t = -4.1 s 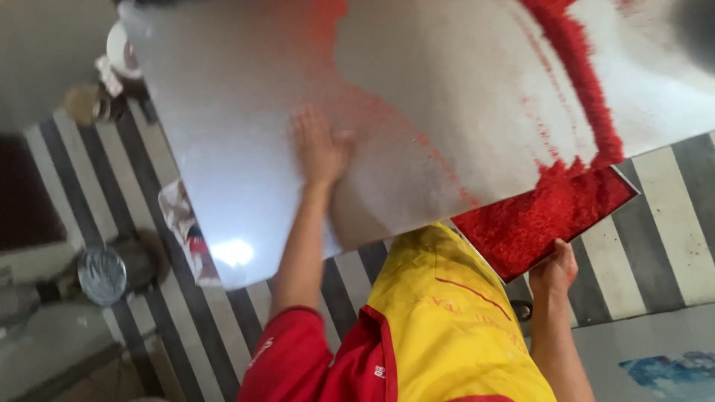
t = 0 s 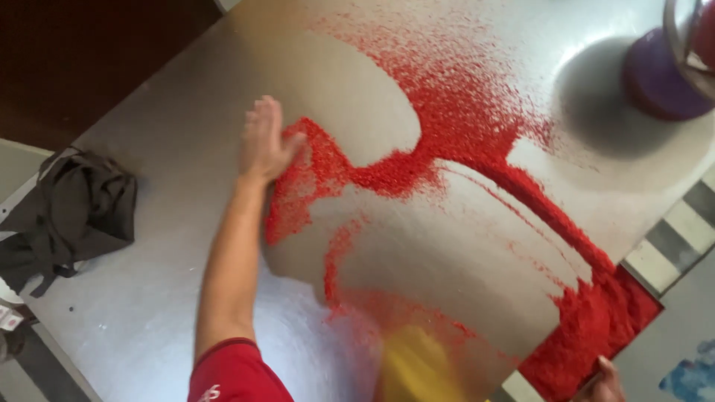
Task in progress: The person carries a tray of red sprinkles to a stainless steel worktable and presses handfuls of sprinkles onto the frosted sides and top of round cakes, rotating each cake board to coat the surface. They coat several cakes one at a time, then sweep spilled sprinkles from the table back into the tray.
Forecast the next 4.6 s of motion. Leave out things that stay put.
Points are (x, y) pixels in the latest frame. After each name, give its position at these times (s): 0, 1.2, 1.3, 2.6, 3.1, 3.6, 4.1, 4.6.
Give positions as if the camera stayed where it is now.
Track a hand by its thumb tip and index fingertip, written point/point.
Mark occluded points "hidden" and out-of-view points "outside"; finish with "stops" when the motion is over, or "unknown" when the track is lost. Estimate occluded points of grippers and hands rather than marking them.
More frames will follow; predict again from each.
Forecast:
rectangular metal tray of red sprinkles: (592, 335) (556, 337) (552, 335) (525, 327) (523, 319) (533, 320) (518, 317) (518, 306)
left hand: (304, 136)/(272, 99) (493, 241)/(476, 192) (506, 246)/(491, 197) (582, 374)/(576, 316) (395, 284)/(358, 246) (480, 324)/(452, 283) (349, 265)/(311, 255) (453, 294)/(438, 260)
right hand: (603, 394)/(590, 370) (583, 363)/(581, 359) (579, 360)/(578, 357) (548, 352)/(544, 342) (552, 347)/(551, 347) (559, 351)/(556, 340) (549, 341)/(544, 330) (549, 330)/(544, 322)

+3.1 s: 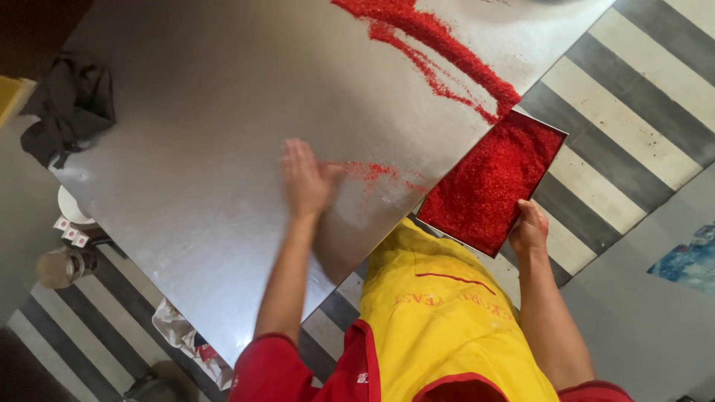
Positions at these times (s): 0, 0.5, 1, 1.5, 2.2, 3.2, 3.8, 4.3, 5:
rectangular metal tray of red sprinkles: (492, 182) (497, 178) (484, 180) (484, 171) (523, 186) (513, 170) (507, 165) (534, 182) (573, 209)
left hand: (339, 166)/(301, 141) (419, 178)/(390, 149) (297, 160)/(262, 161) (390, 158)/(370, 129) (294, 49)/(252, 24) (526, 152)/(501, 109) (406, 128)/(379, 96) (66, 72)/(32, 98) (351, 42)/outside
right hand: (522, 200)/(521, 200) (525, 199)/(522, 190) (516, 194)/(511, 186) (516, 185)/(512, 179) (555, 205)/(550, 192) (533, 189)/(532, 182) (538, 186)/(534, 182) unknown

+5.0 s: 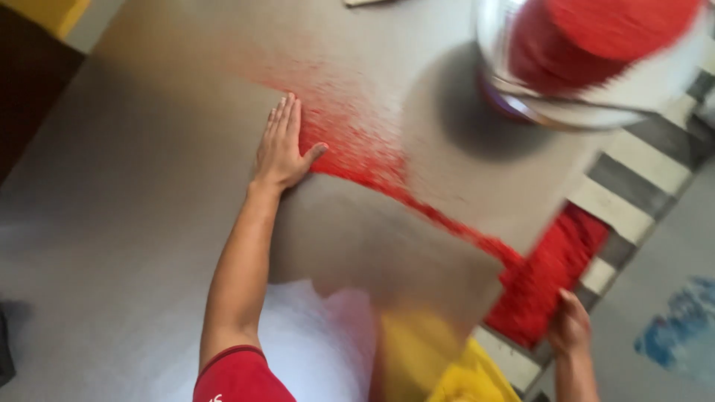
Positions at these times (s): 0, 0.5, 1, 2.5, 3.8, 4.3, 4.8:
rectangular metal tray of red sprinkles: (545, 277) (498, 261) (487, 245) (525, 258) (555, 269) (546, 261) (531, 250)
left hand: (326, 146)/(292, 97) (498, 226)/(477, 177) (425, 221)/(398, 189) (491, 193)/(474, 140) (316, 27)/outside (479, 139)/(459, 98) (604, 265)/(603, 225)
right hand: (562, 291)/(552, 282) (526, 281)/(522, 271) (523, 267)/(519, 265) (560, 282)/(558, 282) (574, 292)/(566, 284) (573, 287)/(565, 279) (561, 279)/(558, 273)

